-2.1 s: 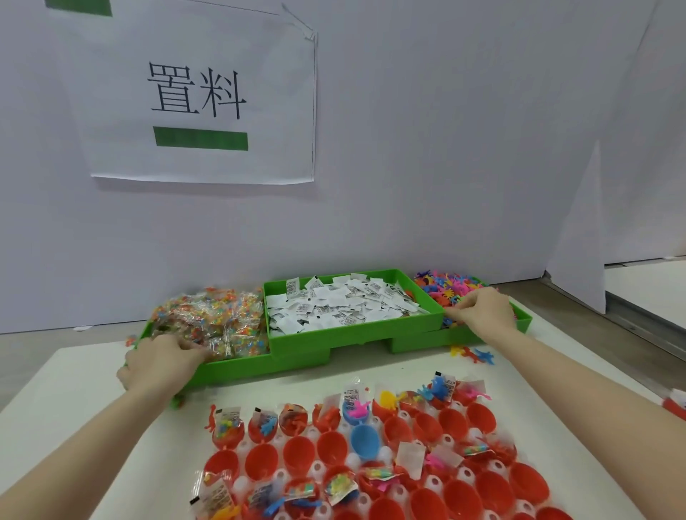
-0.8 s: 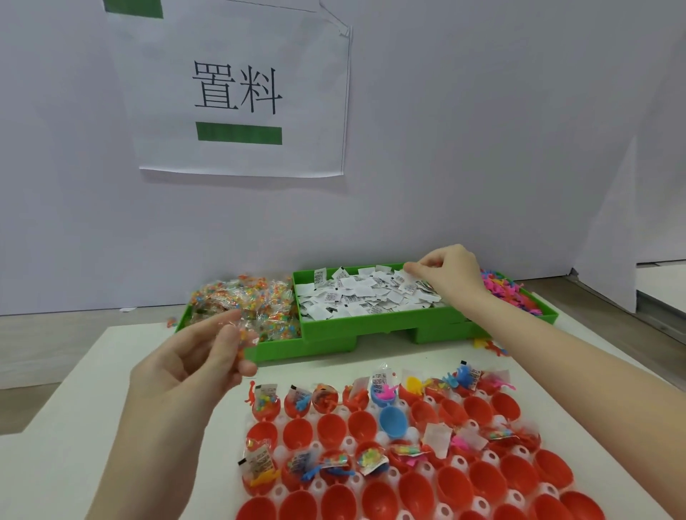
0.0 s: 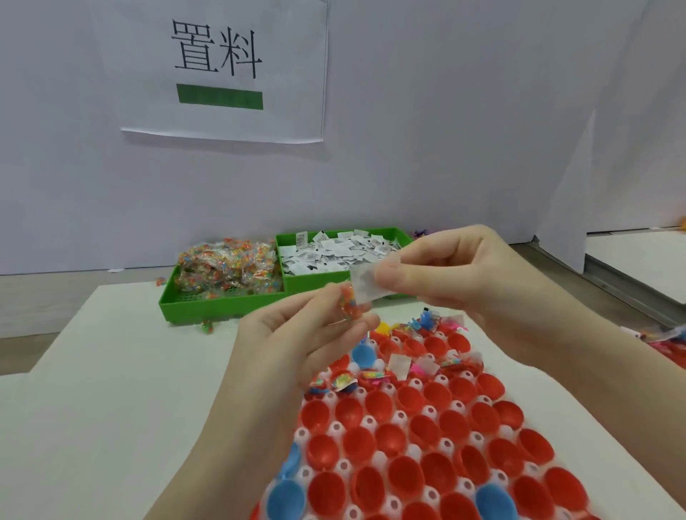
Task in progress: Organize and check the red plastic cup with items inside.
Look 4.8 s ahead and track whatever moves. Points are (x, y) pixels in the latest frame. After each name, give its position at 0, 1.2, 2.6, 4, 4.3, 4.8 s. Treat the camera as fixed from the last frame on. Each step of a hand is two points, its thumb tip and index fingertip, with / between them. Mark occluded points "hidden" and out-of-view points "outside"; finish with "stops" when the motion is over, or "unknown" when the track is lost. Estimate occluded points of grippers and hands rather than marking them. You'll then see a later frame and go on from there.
small white sachet: (369, 283) (239, 397) (244, 466) hidden hidden hidden
pink plastic toy: hidden (260, 394) (261, 450) (247, 474) (246, 486) hidden
left hand: (348, 289)/(373, 294) (231, 396)/(248, 385) (257, 492)/(228, 472) (250, 484)/(227, 481) (236, 498)/(226, 492) (216, 284)/(221, 302)
right hand: (384, 285)/(370, 285) (259, 390)/(238, 378) (248, 459)/(232, 465) (244, 473)/(232, 456) (242, 483)/(221, 438) (462, 263)/(462, 269)

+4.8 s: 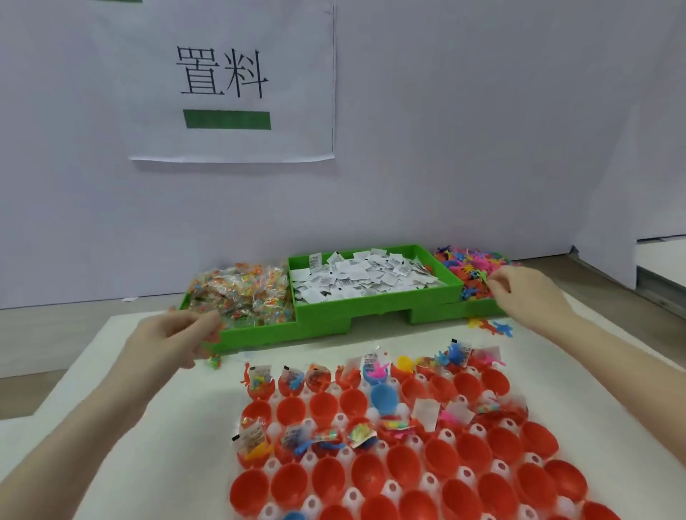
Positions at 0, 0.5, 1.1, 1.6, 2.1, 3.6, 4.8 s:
clear candy packet: hidden hidden (219, 289) (213, 332) (203, 397) hidden hidden
small white sachet: hidden hidden hidden hidden (394, 281) (259, 486) (273, 486)
red plastic toy: hidden hidden hidden hidden hidden (321, 480) (287, 508)
left hand: (220, 312)/(226, 330) (243, 311)/(244, 311) (219, 279)/(223, 271) unknown
right hand: (490, 278)/(490, 284) (474, 283)/(481, 283) (472, 229)/(460, 228) (402, 281)/(408, 279) (384, 278)/(405, 278) outside/(265, 388) outside/(271, 442)

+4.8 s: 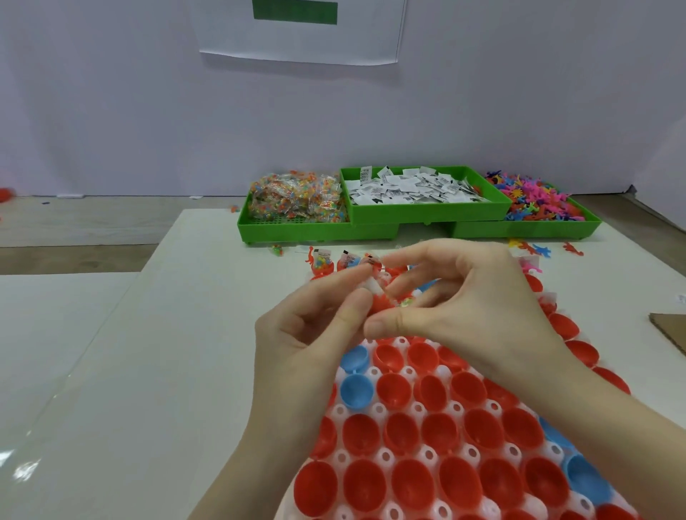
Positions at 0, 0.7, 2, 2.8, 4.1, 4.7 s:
small white sachet: (372, 287) (339, 299) (353, 350) hidden hidden hidden
red plastic toy: (381, 305) (348, 298) (355, 350) hidden hidden hidden
left hand: (385, 301)/(382, 261) (352, 301)/(341, 288) (375, 374)/(359, 342) (356, 334)/(361, 333) (307, 203)/(285, 219) (300, 209)/(292, 206)
right hand: (351, 344)/(363, 269) (347, 295)/(346, 296) (358, 338)/(337, 336) (369, 340)/(344, 345) (519, 211)/(529, 219) (545, 205)/(538, 197)

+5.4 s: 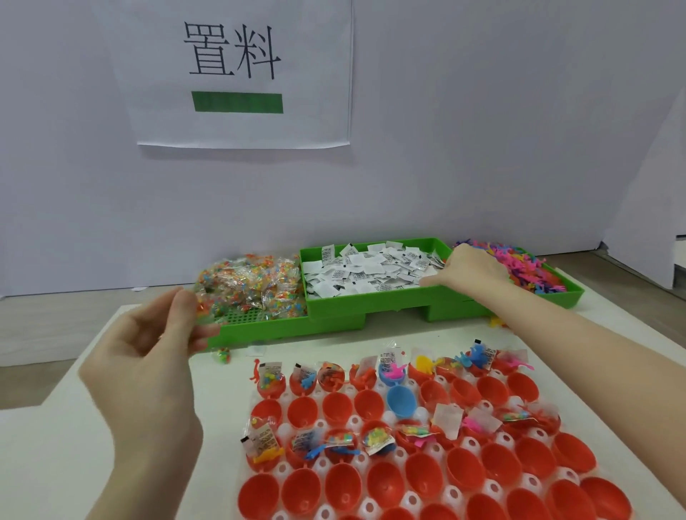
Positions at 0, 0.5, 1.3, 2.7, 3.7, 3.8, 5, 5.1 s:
clear candy packet: (203, 308) (234, 321) (340, 354) (328, 380) hidden hidden outside outside
small white sachet: hidden (442, 262) (346, 397) (337, 404) hidden hidden hidden hidden
blue plastic toy: hidden hidden (425, 362) (350, 409) outside outside outside outside
left hand: (181, 284)/(178, 285) (218, 308)/(228, 287) (340, 368)/(355, 334) (343, 408)/(364, 356) outside/(345, 502) outside/(346, 495) (237, 297)/(227, 309) (242, 304)/(227, 320)
right hand: (414, 276)/(456, 273) (449, 255)/(461, 277) (325, 366)/(342, 394) (359, 385)/(331, 364) outside outside (502, 284)/(511, 306) (500, 286)/(509, 306)

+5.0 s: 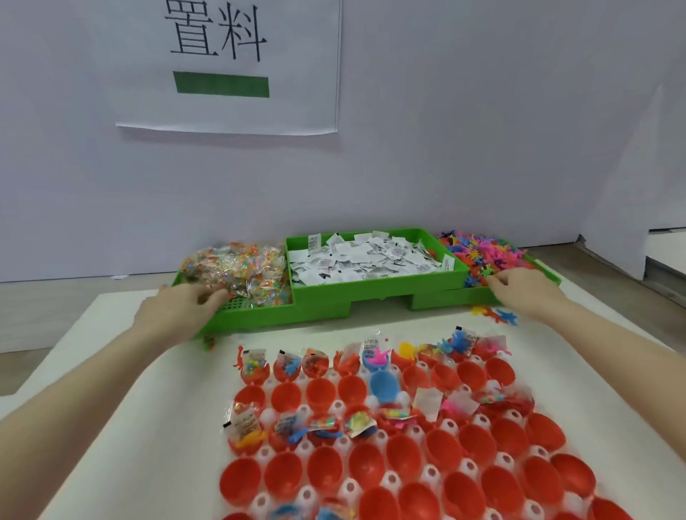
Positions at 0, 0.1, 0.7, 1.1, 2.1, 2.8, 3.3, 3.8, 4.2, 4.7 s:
clear candy packet: hidden hidden (231, 278) (259, 319) (312, 329) (367, 323) (371, 368) hidden hidden hidden
small white sachet: hidden hidden hidden hidden (434, 248) (383, 299) (388, 366) (359, 342) (371, 347) (382, 365)
blue plastic animal toy: hidden hidden hidden hidden hidden (436, 275) (472, 329) (420, 312) (435, 324) (413, 357)
left hand: (225, 282)/(215, 294) (230, 289)/(215, 306) (233, 268)/(232, 268) (260, 305)/(262, 299) (315, 313)/(320, 312) (372, 303)/(387, 317) (414, 374)/(425, 344) (375, 357)/(386, 344) (387, 365)/(397, 345) (396, 413)/(417, 363)
right hand: (486, 273)/(495, 295) (484, 275)/(492, 294) (489, 277)/(493, 278) (502, 269)/(499, 286) (423, 238)/(430, 243) (370, 289)/(362, 310) (381, 376)/(369, 360) (399, 345)/(376, 262) (392, 380)/(388, 293) (401, 377)/(346, 343)

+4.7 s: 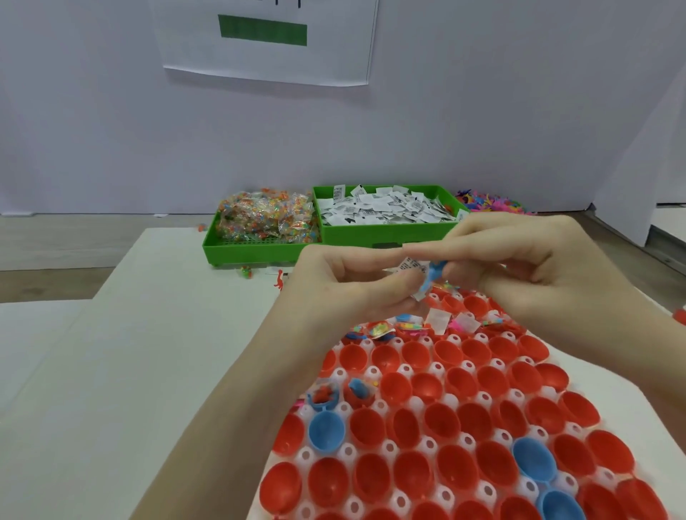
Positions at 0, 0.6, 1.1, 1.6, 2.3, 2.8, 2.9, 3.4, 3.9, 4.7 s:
small white sachet: (411, 273) (393, 300) (391, 364) hidden hidden (384, 398) (384, 398) (384, 398) (384, 398) hidden
blue plastic animal toy: (433, 274) (404, 308) (395, 368) (403, 383) (390, 394) (396, 409) (396, 409) hidden hidden hidden
left hand: (428, 285)/(443, 259) (400, 312)/(402, 265) (388, 370)/(404, 337) (372, 363)/(400, 363) (377, 358)/(402, 340) (258, 217)/(262, 214) (249, 213)/(253, 215) (241, 242)/(231, 245) (260, 239)/(234, 218) (252, 215)/(248, 219)
right hand: (430, 267)/(395, 234) (392, 316)/(392, 305) (392, 372)/(380, 355) (390, 386)/(376, 385) (383, 394)/(379, 370) (514, 217)/(518, 223) (526, 220)/(524, 222) (487, 235)/(489, 232) (515, 213)/(511, 206) (437, 199)/(440, 210)

